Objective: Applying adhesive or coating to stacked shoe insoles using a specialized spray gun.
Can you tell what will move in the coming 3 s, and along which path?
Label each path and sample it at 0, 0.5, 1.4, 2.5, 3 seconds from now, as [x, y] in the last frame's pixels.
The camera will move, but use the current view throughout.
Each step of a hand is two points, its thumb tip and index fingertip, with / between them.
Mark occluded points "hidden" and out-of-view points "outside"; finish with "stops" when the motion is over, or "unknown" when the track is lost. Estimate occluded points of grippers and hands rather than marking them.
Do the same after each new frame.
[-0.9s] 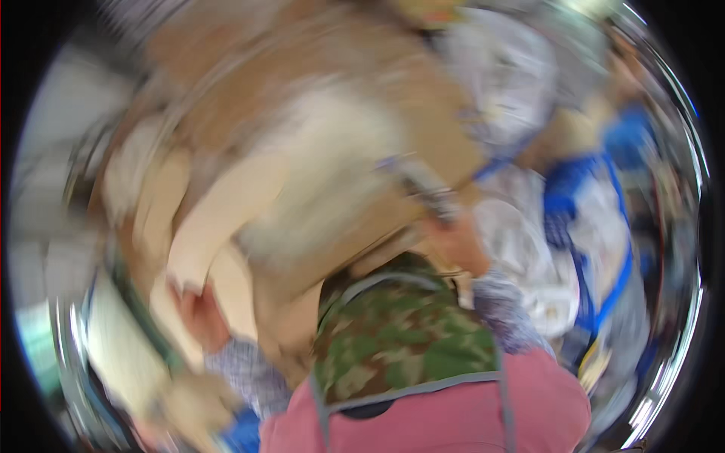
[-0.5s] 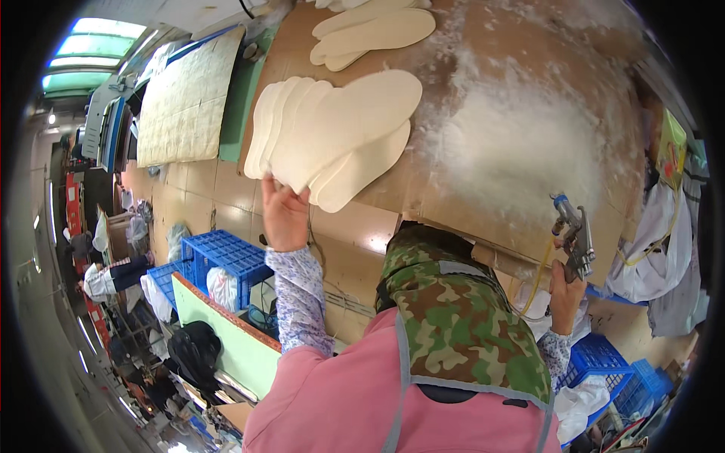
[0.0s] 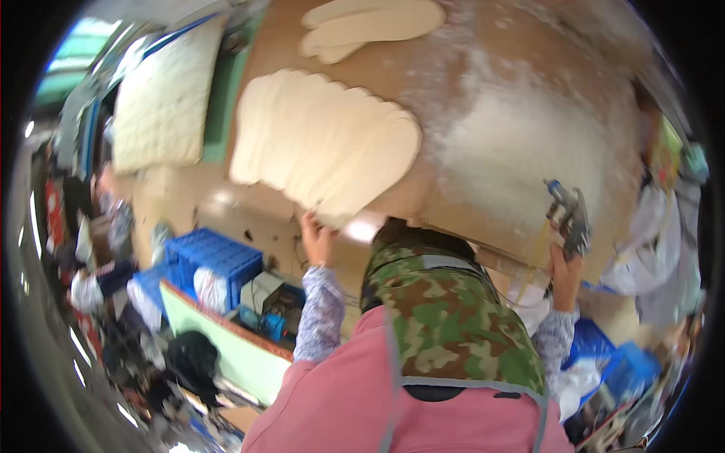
metal spray gun with yellow hose: [569, 217] [617, 231] [607, 209] stops
cream shoe insole: [372, 170] [363, 175] [356, 200] [373, 177] [373, 177]
left hand: [326, 230]/[314, 212] [305, 231]/[295, 209] [318, 244]/[308, 216] [237, 197]/[231, 189] [233, 150]/[236, 142]
right hand: [556, 246]/[556, 247] [607, 238]/[603, 233] [428, 236]/[418, 222] [374, 224]/[378, 217] [387, 192]/[389, 187]

